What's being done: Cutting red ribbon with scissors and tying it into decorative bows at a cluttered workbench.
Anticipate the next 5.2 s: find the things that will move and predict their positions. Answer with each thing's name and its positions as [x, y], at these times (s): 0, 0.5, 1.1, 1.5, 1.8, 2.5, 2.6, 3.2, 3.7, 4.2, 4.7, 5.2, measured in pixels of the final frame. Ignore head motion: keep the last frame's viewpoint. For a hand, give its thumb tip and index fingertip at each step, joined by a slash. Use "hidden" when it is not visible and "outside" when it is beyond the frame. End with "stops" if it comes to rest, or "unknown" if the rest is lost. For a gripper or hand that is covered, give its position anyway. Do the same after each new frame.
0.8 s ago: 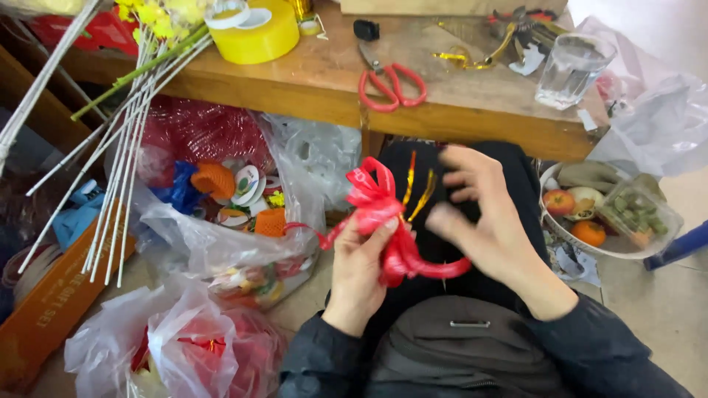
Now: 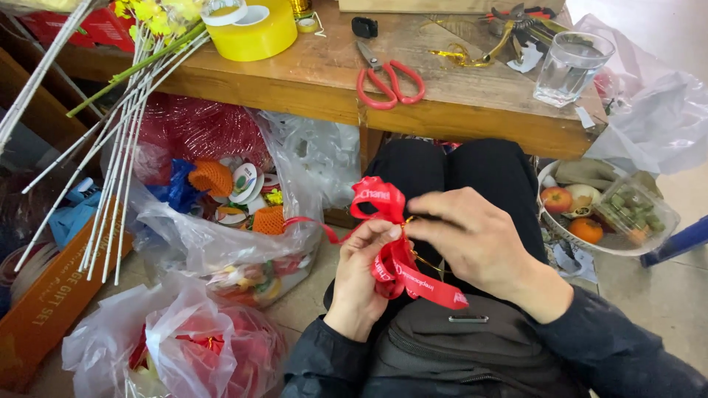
red ribbon bow: [395, 243] [414, 234] [426, 225] [446, 231] [447, 223] [437, 232] [438, 235] [433, 240] [453, 216] [488, 186] [437, 179] [443, 189]
left hand: [396, 228]/[395, 226] [409, 230]/[405, 226] [420, 226]/[409, 222] [403, 218]/[386, 211] [435, 239]/[411, 203] [419, 227]/[405, 217] [435, 239]/[406, 205] [438, 248]/[422, 238] [410, 249]/[401, 219] [407, 274]/[410, 262] [394, 248]/[410, 237] [402, 256]/[416, 234]
right hand: [417, 227]/[407, 227] [432, 206]/[422, 223] [451, 212]/[435, 192] [442, 217]/[444, 205] [446, 204]/[451, 193] [441, 211]/[450, 199] [435, 213]/[446, 196] [436, 228]/[433, 211] [469, 200]/[473, 199] [503, 162]/[509, 155] [404, 95]/[406, 94] [384, 77]/[378, 66]

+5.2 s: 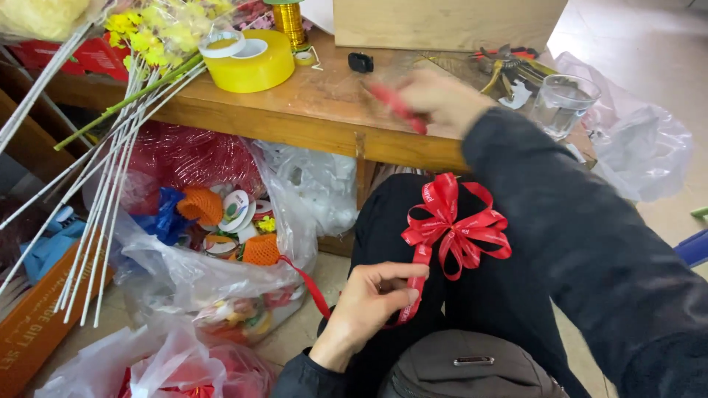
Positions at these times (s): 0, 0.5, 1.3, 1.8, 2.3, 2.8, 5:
red ribbon bow: [454, 227] [472, 208] [463, 216] [460, 215] [434, 204] [413, 187] hidden
red-handled scissors: [396, 106] [582, 270] [514, 292] [513, 293] [543, 289] [513, 283] [485, 260]
left hand: [414, 295]/[427, 272] [460, 229]/[455, 169] [459, 235]/[450, 168] [458, 235]/[444, 169] [427, 202]/[403, 154] [410, 208]/[396, 157] [141, 363]/[145, 370]
right hand: [390, 115]/[384, 104] [613, 276]/[524, 228] [521, 298]/[471, 267] [511, 300]/[469, 279] [559, 296]/[501, 314] [533, 268]/[494, 328] [499, 249]/[474, 247]

